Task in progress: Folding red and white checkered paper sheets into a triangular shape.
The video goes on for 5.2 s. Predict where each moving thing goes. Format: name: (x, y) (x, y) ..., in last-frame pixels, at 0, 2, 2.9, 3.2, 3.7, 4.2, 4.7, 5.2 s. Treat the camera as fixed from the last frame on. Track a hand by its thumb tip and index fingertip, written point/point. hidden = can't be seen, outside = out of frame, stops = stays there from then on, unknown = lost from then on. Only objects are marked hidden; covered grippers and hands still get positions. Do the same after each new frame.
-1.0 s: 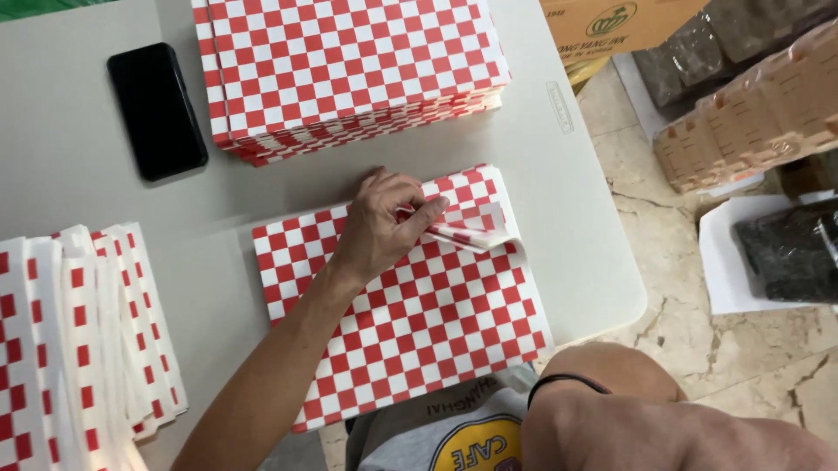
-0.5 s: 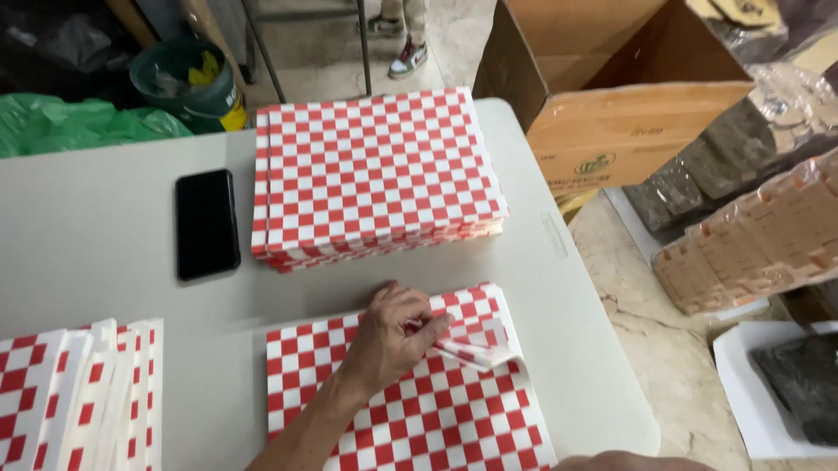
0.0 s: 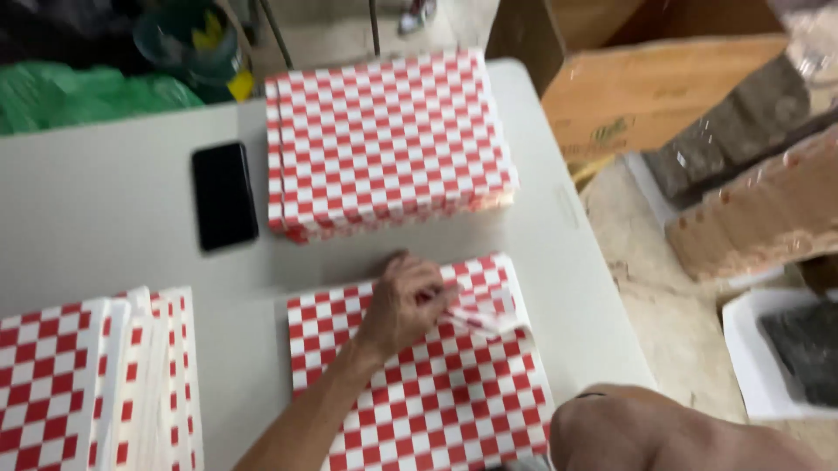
left hand: (459, 298)/(441, 302) (454, 294)/(447, 304) (450, 282)/(452, 311) (458, 289)/(446, 309) (460, 288)/(446, 307) (459, 290)/(448, 304) (462, 291)/(440, 311) (464, 298)/(450, 272)
right hand: outside (690, 315)/(613, 283) (547, 272)/(510, 249) (539, 276)/(503, 253) (536, 294)/(509, 262) (526, 310)/(488, 263) (538, 302)/(508, 258) (546, 300)/(514, 255)

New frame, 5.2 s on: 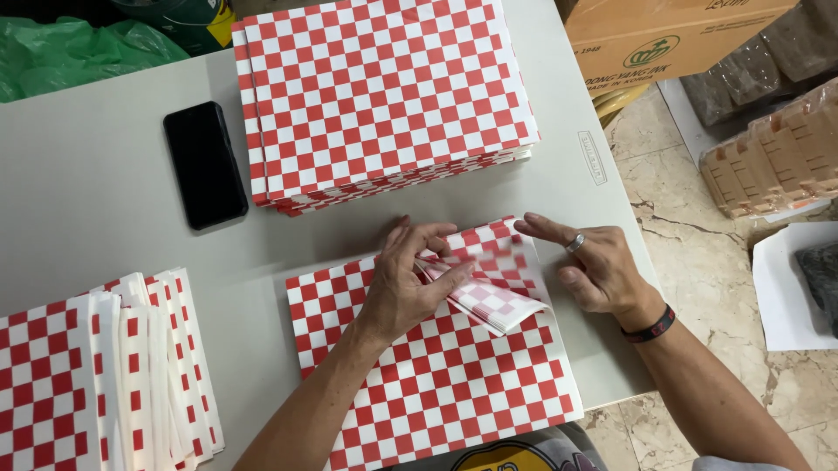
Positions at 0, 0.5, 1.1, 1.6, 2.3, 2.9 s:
left hand: (472, 271)/(456, 241) (472, 264)/(447, 280) (470, 263)/(446, 285) (470, 268)/(449, 273) (470, 265)/(451, 275) (470, 261)/(448, 282)
right hand: (565, 271)/(529, 219) (548, 271)/(517, 226) (563, 262)/(528, 216) (556, 273)/(520, 225) (551, 271)/(518, 228) (557, 266)/(525, 220)

